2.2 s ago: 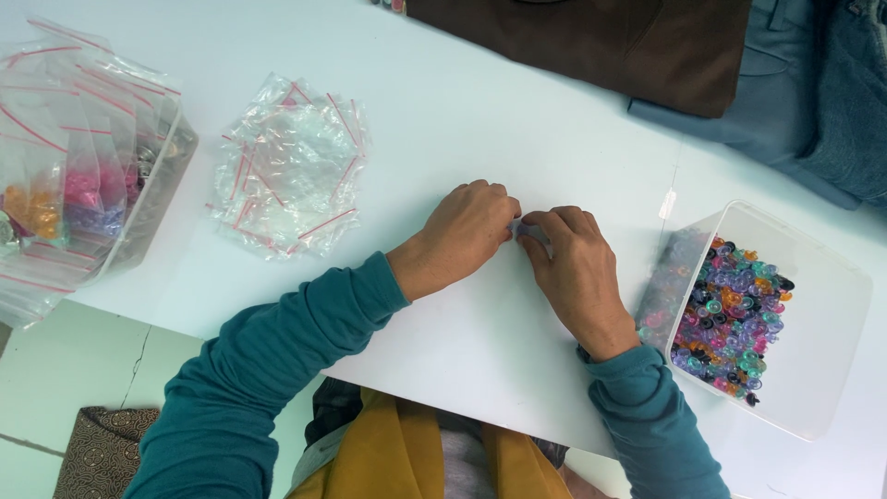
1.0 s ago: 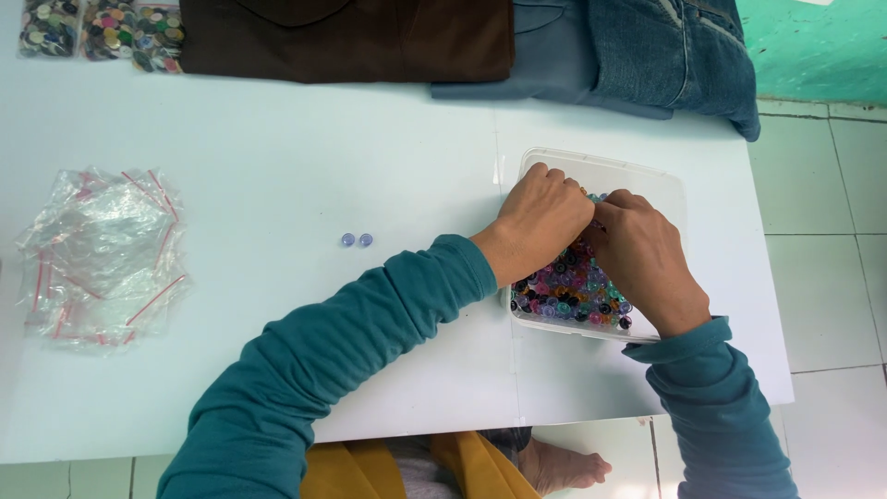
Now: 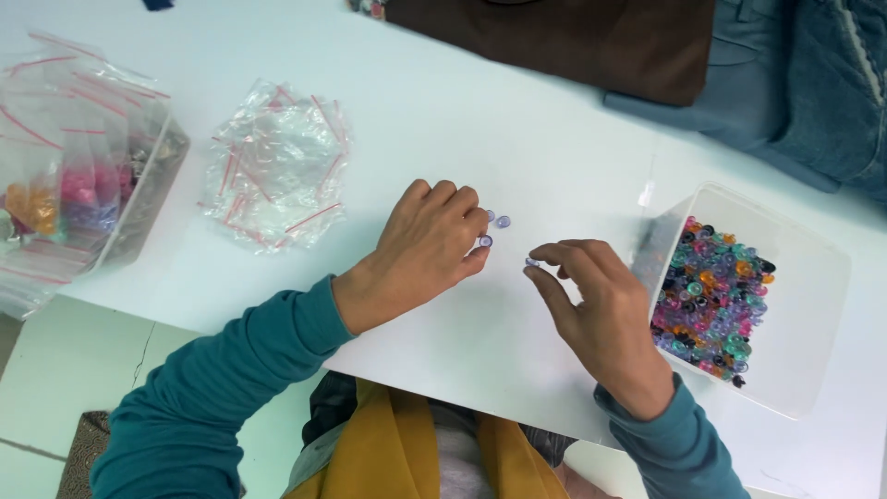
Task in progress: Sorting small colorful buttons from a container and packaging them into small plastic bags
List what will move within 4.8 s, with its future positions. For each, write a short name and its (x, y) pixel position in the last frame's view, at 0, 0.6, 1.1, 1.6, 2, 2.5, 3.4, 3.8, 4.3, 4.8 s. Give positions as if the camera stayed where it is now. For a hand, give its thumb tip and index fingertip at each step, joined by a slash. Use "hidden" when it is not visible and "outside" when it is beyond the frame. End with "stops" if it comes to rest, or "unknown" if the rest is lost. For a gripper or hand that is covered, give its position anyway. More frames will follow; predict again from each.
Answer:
purple translucent button: (531, 262) (493, 250) stops
purple translucent button: hidden hidden hidden hidden hidden (635, 250) (464, 271) stops
left hand: (482, 246)/(475, 233) (470, 250)/(461, 234) (586, 242)/(581, 234) (709, 251)/(700, 270) (702, 244)/(694, 263) (633, 251)/(620, 242) (460, 276)/(459, 264) (524, 263)/(523, 252) (720, 242)/(717, 263) (725, 241)/(713, 256)
right hand: (533, 268)/(533, 253) (491, 252)/(496, 237) (602, 285)/(611, 271) (748, 287)/(736, 281) (733, 276)/(731, 279) (712, 299)/(709, 289) (482, 281)/(480, 265) (549, 299)/(545, 283) (756, 284)/(747, 276) (733, 280)/(731, 275)

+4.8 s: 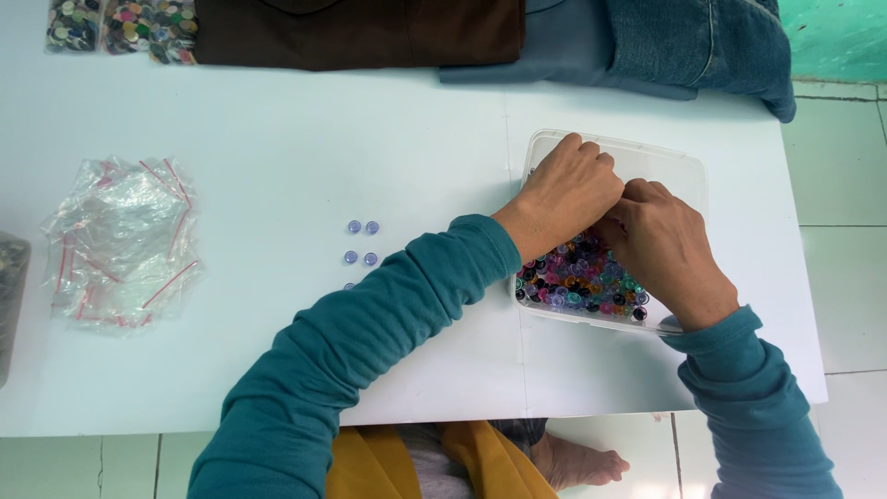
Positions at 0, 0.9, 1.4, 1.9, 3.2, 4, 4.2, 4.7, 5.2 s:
purple translucent button: hidden (363, 308) (350, 314) hidden (346, 313) stops
purple translucent button: hidden hidden hidden hidden hidden (353, 211) (357, 205) (347, 212) (337, 220)
left hand: (593, 183)/(588, 201) (348, 317)/(342, 305) (334, 338)/(327, 311) (505, 264)/(518, 282) (572, 251)/(574, 261) (344, 205)/(341, 199) (348, 203)/(345, 199) (263, 228)/(261, 219) (84, 304)/(82, 286)
right hand: (603, 220)/(601, 215) (373, 326)/(367, 312) (367, 325)/(366, 315) (570, 276)/(571, 258) (614, 260)/(603, 243) (356, 217)/(352, 208) (362, 207)/(359, 198) (299, 219)/(294, 210) (185, 202)/(153, 191)

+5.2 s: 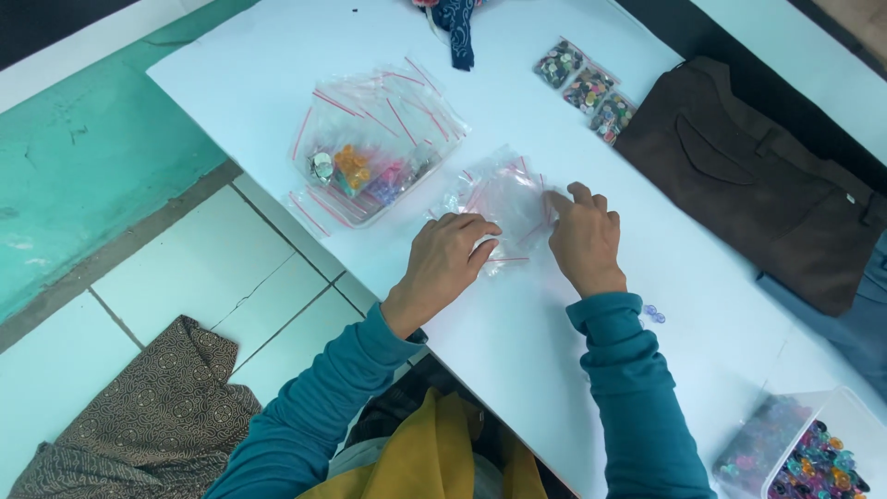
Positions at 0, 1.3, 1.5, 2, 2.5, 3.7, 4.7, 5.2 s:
purple translucent button: (631, 325) (631, 325) (631, 325) (631, 325) (631, 325) (631, 325) (631, 325) (653, 325)
purple translucent button: (643, 336) (643, 336) (643, 336) (643, 336) (643, 336) (643, 336) (643, 336) (664, 337)
small clear zip bag with red seal: (510, 215) (609, 303) (601, 327) (610, 358) (628, 364) (672, 275) (668, 270) (662, 271)
left hand: (493, 243)/(497, 230) (601, 304)/(598, 300) (598, 326)/(593, 321) (609, 382)/(631, 334) (630, 416)/(665, 373) (672, 312)/(703, 265) (664, 305)/(690, 258) (656, 308)/(686, 257)
right hand: (565, 225)/(552, 202) (644, 326)/(644, 309) (614, 354)/(628, 337) (598, 376)/(606, 381) (644, 388)/(634, 370) (656, 315)/(665, 311) (679, 310)/(690, 299) (630, 319)/(640, 313)

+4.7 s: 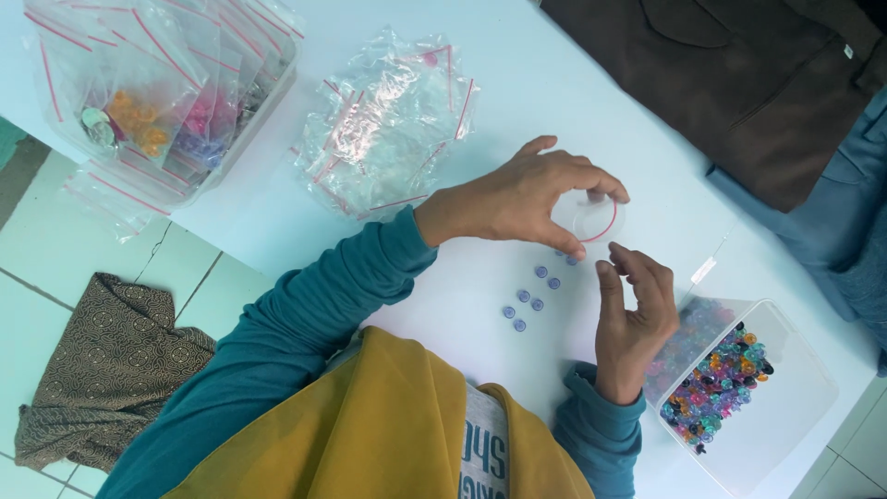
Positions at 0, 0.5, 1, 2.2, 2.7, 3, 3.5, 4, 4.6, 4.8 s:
purple translucent button: (560, 251) (580, 257) (605, 265) hidden hidden hidden hidden hidden hidden hidden
purple translucent button: (571, 259) (591, 267) (616, 276) hidden hidden hidden hidden hidden hidden hidden
purple translucent button: (541, 272) (541, 272) (541, 272) (537, 279) (601, 263) (607, 270) hidden hidden hidden hidden
purple translucent button: (553, 283) (553, 283) (553, 283) (547, 286) (610, 272) hidden hidden hidden hidden hidden
purple translucent button: (523, 295) (523, 295) (523, 295) (523, 295) (523, 295) (523, 295) (523, 295) (537, 294) (604, 299) (606, 296)
small clear zip bag with red seal: (589, 218) (583, 218) (586, 240) (583, 233) (581, 239) (582, 243) (586, 240) (585, 248) (586, 267) (585, 268)
left hand: (580, 263)/(618, 200) (572, 265)/(613, 199) (573, 284)/(619, 228) (565, 272)/(607, 216) (562, 277)/(607, 225) (563, 281)/(610, 230) (565, 278)/(611, 224) (565, 287)/(610, 234) (560, 303)/(614, 257) (560, 304)/(611, 259)
right hand: (602, 259)/(616, 245) (556, 257)/(568, 248) (600, 273)/(625, 257) (529, 285)/(538, 268) (595, 274)/(610, 253) (595, 273)/(611, 251) (567, 299)/(578, 284) (532, 302)/(540, 287) (592, 300)/(608, 285) (593, 298)/(610, 283)

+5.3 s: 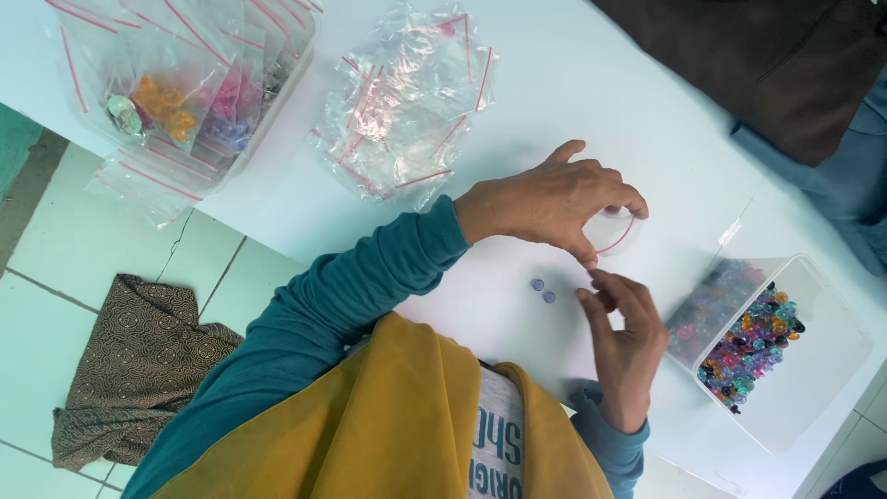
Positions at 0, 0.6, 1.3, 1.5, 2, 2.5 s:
purple translucent button: (538, 284) (604, 288) hidden hidden hidden hidden
purple translucent button: (549, 297) (611, 296) hidden hidden hidden hidden
small clear zip bag with red seal: (610, 230) (608, 234) (610, 236) (620, 201) (622, 196) (655, 202)
left hand: (587, 269)/(635, 216) (589, 272)/(634, 224) (592, 274)/(638, 222) (622, 244)/(640, 178) (633, 232)/(626, 170) (622, 231)/(643, 195)
right hand: (579, 289)/(596, 274) (597, 295)/(610, 279) (634, 256)/(655, 236) (650, 248)/(668, 229) (620, 213)/(613, 225) (636, 218)/(632, 220)

